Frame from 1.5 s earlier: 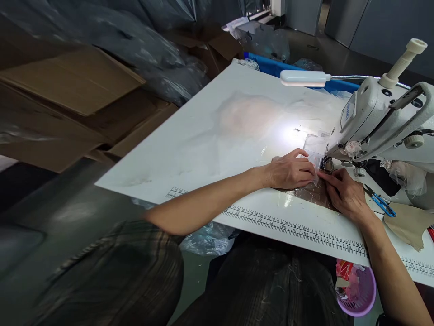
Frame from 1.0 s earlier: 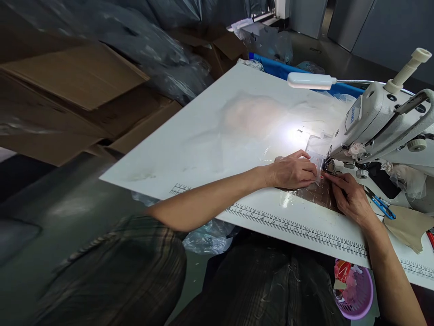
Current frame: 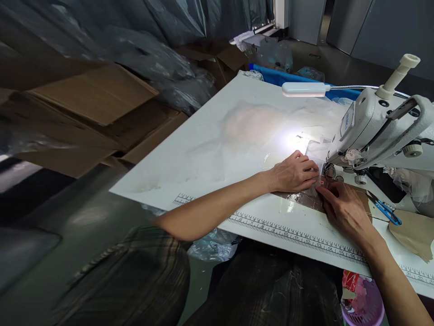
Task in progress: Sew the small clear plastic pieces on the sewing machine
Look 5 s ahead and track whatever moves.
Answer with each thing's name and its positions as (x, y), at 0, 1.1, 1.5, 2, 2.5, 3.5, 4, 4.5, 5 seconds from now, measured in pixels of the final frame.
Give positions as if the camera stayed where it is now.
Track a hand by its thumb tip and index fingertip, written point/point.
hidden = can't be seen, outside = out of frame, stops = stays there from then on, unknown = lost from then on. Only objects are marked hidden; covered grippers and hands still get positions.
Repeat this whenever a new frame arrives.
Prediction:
small clear plastic piece: (317, 168) (317, 162) (317, 160) (317, 159) (317, 158) (316, 164) (316, 164) (316, 163) (316, 161)
left hand: (316, 179)/(317, 176) (316, 178)/(322, 174) (317, 180)/(321, 174) (319, 180)/(321, 173) (319, 181)/(321, 173) (313, 189)/(313, 190) (313, 191)/(313, 191) stops
right hand: (326, 197)/(316, 187) (327, 198)/(316, 184) (327, 197)/(317, 183) (328, 194)/(319, 183) (326, 195)/(318, 183) (333, 186)/(322, 180) (330, 190)/(320, 183) stops

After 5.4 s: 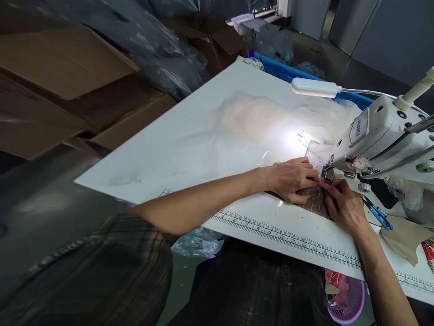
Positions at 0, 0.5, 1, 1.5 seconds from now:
left hand: (308, 195)/(314, 191) (310, 196)/(314, 184) (313, 195)/(316, 175) (315, 194)/(318, 171)
right hand: (326, 192)/(318, 183) (325, 192)/(318, 181) (335, 185)/(325, 183) (341, 184)/(338, 185)

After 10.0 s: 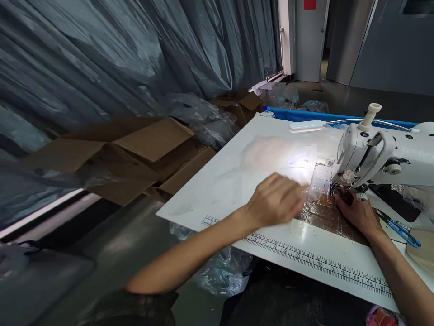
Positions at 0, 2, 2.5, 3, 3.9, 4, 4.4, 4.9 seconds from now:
small clear plastic piece: hidden hidden hidden hidden (310, 212) (310, 209) (315, 201) (315, 205)
left hand: (296, 196)/(298, 186) (300, 165)/(304, 153) (212, 153)/(217, 159) (227, 170)/(225, 170) (307, 208)/(315, 187) (305, 203)/(312, 184) (310, 192)/(315, 193) (317, 199)/(315, 202)

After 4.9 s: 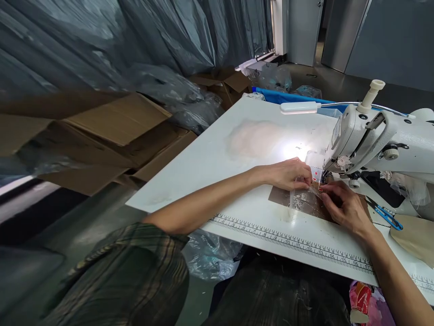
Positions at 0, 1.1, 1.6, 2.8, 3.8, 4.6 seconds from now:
small clear plastic piece: (307, 193) (308, 183) (313, 187) stops
left hand: (309, 188)/(307, 190) (319, 163)/(317, 158) (310, 199)/(311, 201) (310, 196)/(310, 197) (312, 200)/(314, 199) (310, 199)/(312, 200)
right hand: (323, 195)/(318, 189) (320, 191)/(316, 185) (326, 194)/(315, 184) (329, 195)/(317, 184) (327, 193)/(320, 183) (331, 198)/(319, 189)

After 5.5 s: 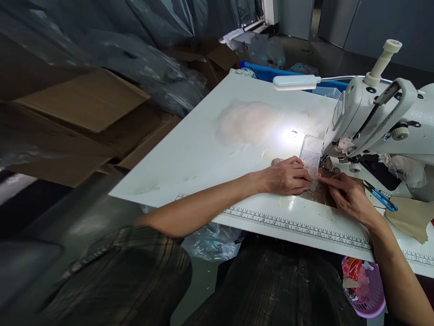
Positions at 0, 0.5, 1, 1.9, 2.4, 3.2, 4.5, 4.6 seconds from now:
small clear plastic piece: (312, 170) (311, 169) (312, 167) (312, 165) (313, 158) (314, 156) (313, 160) (314, 161)
left hand: (308, 187)/(309, 188) (308, 192)/(311, 186) (309, 181)/(312, 172) (312, 182)/(312, 171) (314, 172)/(318, 163) (313, 173)/(319, 165) (311, 179)/(310, 183) (311, 180)/(311, 182)
right hand: (331, 186)/(316, 178) (325, 192)/(312, 184) (325, 193)/(311, 185) (324, 192)/(312, 185) (326, 186)/(314, 177) stops

